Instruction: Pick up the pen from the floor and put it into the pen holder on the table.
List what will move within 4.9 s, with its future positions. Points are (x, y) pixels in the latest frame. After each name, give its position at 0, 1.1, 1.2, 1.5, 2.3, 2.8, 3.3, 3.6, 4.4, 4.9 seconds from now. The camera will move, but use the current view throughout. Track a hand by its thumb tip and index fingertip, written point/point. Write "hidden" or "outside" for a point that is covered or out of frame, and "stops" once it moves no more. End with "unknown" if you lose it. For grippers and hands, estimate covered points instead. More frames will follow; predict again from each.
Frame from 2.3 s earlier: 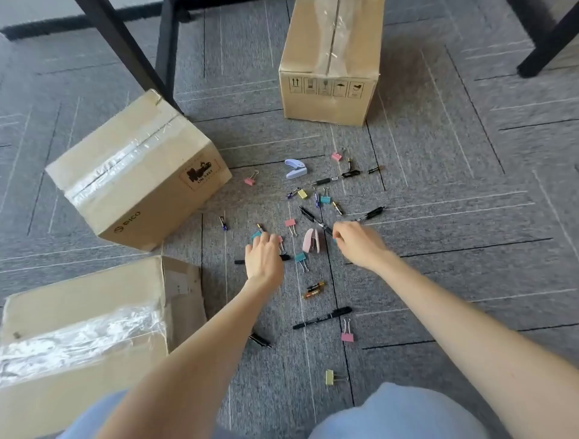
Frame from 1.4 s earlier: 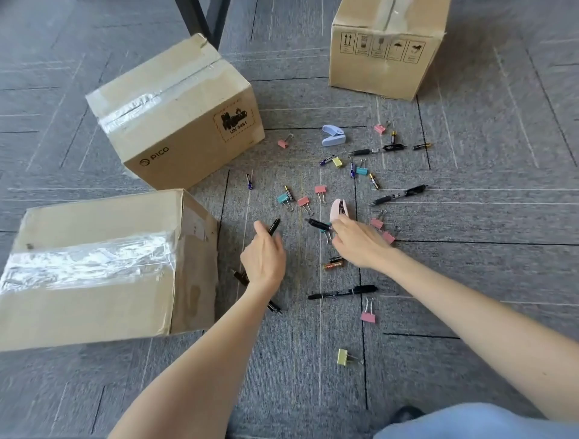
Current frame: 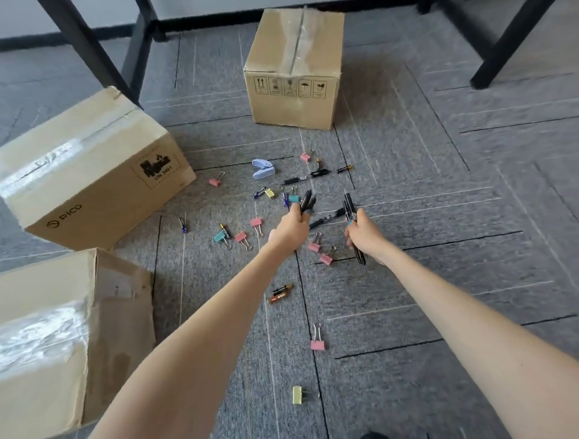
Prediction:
black pen: (305, 205) (282, 167) (272, 167) (258, 170) hidden hidden hidden hidden outside outside
black pen: (351, 217) (308, 166) (297, 170) (290, 182) outside hidden hidden hidden outside outside
black pen: (327, 218) (271, 167) (264, 168) (253, 171) hidden hidden hidden hidden outside outside
black marker pen: (356, 237) (313, 173) (303, 176) (296, 186) outside hidden hidden hidden outside outside
left hand: (306, 212)/(304, 218) (276, 180)/(266, 183) (267, 179)/(259, 185) (256, 177)/(251, 188) unknown
right hand: (350, 222)/(354, 211) (317, 179)/(317, 164) (313, 182)/(309, 168) (299, 186)/(305, 181) outside unknown

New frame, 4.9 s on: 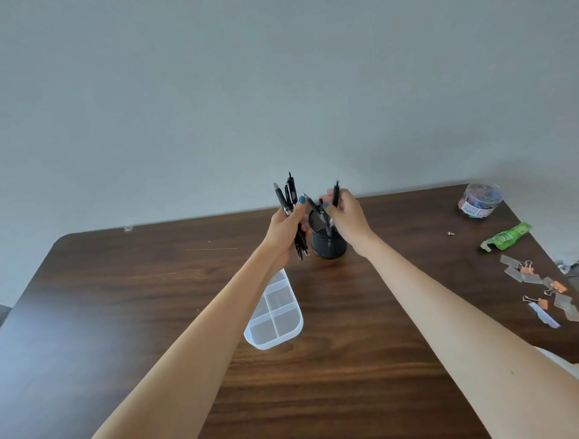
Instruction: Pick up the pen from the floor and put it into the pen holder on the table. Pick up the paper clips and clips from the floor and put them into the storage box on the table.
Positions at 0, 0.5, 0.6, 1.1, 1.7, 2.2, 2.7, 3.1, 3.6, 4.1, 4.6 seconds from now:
black pen: (294, 206) (298, 196) (301, 201) (299, 191) hidden hidden hidden hidden hidden hidden hidden
black pen: (287, 208) (293, 197) (295, 201) (294, 195) hidden hidden hidden hidden hidden hidden hidden
black marker pen: (335, 204) (340, 213) (339, 214) (340, 218) hidden hidden hidden hidden hidden hidden hidden
black mesh pen holder: (327, 235) (327, 235) (327, 235) (327, 235) (320, 238) (301, 227) (299, 226) (299, 226) (299, 226) hidden hidden
left hand: (304, 199)/(303, 213) (303, 181)/(310, 190) (307, 187)/(310, 196) (306, 177)/(324, 183) (323, 248)/(299, 207) (297, 239)/(286, 214) (268, 263)/(264, 248) (172, 413)/(184, 384) outside outside outside
right hand: (328, 205)/(326, 196) (347, 219)/(342, 205) (347, 221)/(341, 206) (344, 220)/(337, 212) (330, 255)/(329, 223) (311, 236)/(313, 214) (310, 263)/(312, 243) (226, 427)/(230, 399) outside outside outside

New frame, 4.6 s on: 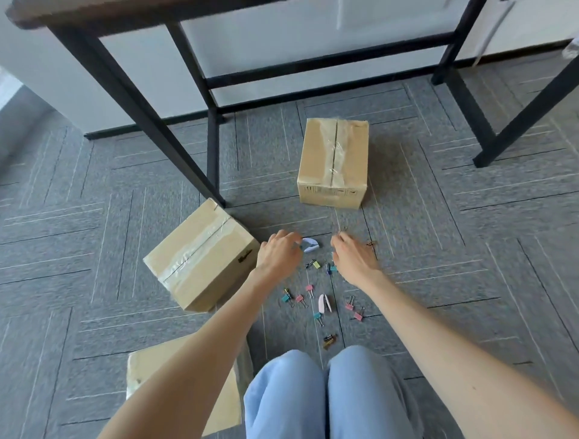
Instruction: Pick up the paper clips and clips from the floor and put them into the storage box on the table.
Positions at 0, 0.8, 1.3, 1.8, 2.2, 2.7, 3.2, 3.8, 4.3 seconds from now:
pink binder clip: (299, 299) (299, 299) (299, 299) (314, 295) (326, 292) hidden hidden hidden hidden
left hand: (295, 245)/(300, 239) (292, 305)/(284, 290) (281, 302)/(282, 296) (280, 301)/(279, 298) (313, 319)/(315, 307) (320, 321)/(320, 309) (328, 304)/(325, 311) (355, 307)/(346, 294) (352, 302)/(346, 296)
right hand: (335, 250)/(336, 245) (305, 290)/(303, 280) (309, 283)/(306, 284) (296, 298)/(300, 291) (323, 285)/(322, 292) (337, 295)/(336, 298) (348, 308)/(363, 296) (363, 315)/(364, 311) (360, 363)/(353, 353)

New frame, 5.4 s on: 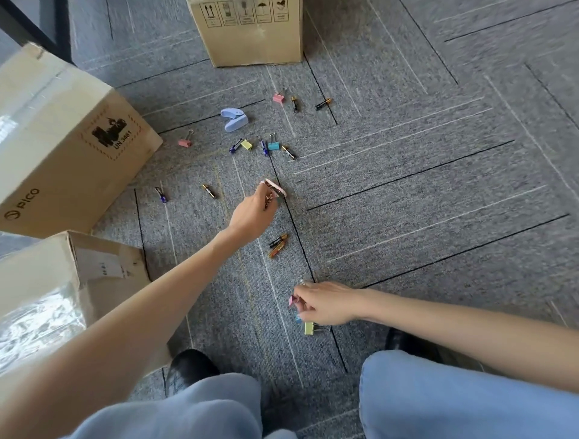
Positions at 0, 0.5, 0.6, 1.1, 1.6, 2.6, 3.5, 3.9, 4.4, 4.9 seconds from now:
pink binder clip: (294, 301) (287, 308) (285, 310) (278, 317) (276, 319) hidden hidden hidden hidden hidden
yellow binder clip: (309, 328) (305, 294) (304, 288) (300, 257) (300, 246) outside hidden hidden hidden hidden
left hand: (274, 198)/(268, 201) (284, 189)/(275, 190) (284, 190)/(275, 192) (281, 239)/(273, 240) (292, 315)/(263, 303) outside unknown
right hand: (297, 313)/(301, 305) (301, 344)/(304, 312) (299, 336)/(307, 316) (290, 256)/(292, 241) (291, 245)/(300, 236) outside unknown

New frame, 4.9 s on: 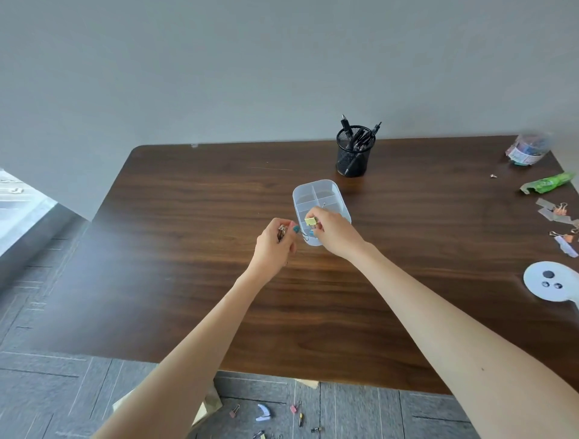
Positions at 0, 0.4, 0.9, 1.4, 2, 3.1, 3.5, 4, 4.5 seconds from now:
left hand: (294, 224)/(294, 227) (289, 217)/(290, 218) (286, 211)/(288, 215) (310, 212)/(311, 211) (316, 228)/(319, 214) (324, 223)/(330, 192) (342, 220)/(340, 198) (331, 224)/(334, 209) (248, 304)/(248, 299)
right hand: (316, 228)/(309, 220) (314, 227)/(305, 216) (314, 230)/(310, 204) (339, 218)/(332, 202) (342, 225)/(337, 212) (344, 207)/(345, 206) (355, 213)/(355, 212) (357, 225)/(354, 221) (287, 311)/(279, 304)

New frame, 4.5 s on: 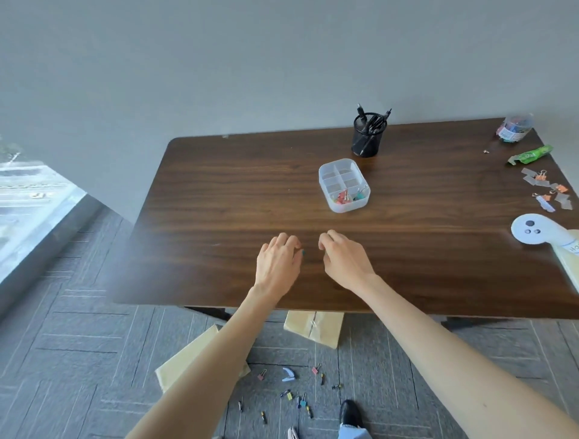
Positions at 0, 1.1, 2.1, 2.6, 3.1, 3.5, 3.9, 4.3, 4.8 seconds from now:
small yellow binder clip: (289, 396) (289, 396) (289, 396) (284, 397) (278, 399) (273, 400) hidden hidden hidden
pink mini stapler: (293, 434) (293, 434) (293, 434) (293, 434) (293, 434) (293, 434) (293, 434) (294, 434) (285, 407)
left hand: (299, 249)/(297, 246) (250, 415)/(253, 413) (268, 384)/(268, 374) (294, 400)/(294, 390) (291, 392)/(288, 389) (275, 399)/(277, 395) (288, 413)/(287, 410) outside/(301, 429) (285, 418)/(286, 405)
right hand: (329, 253)/(323, 248) (292, 429)/(292, 424) (309, 383)/(306, 374) (301, 397)/(308, 394) (300, 401)/(304, 404) (297, 399)/(297, 398) (297, 405)/(298, 404) (300, 413)/(301, 413) (296, 405)/(297, 404)

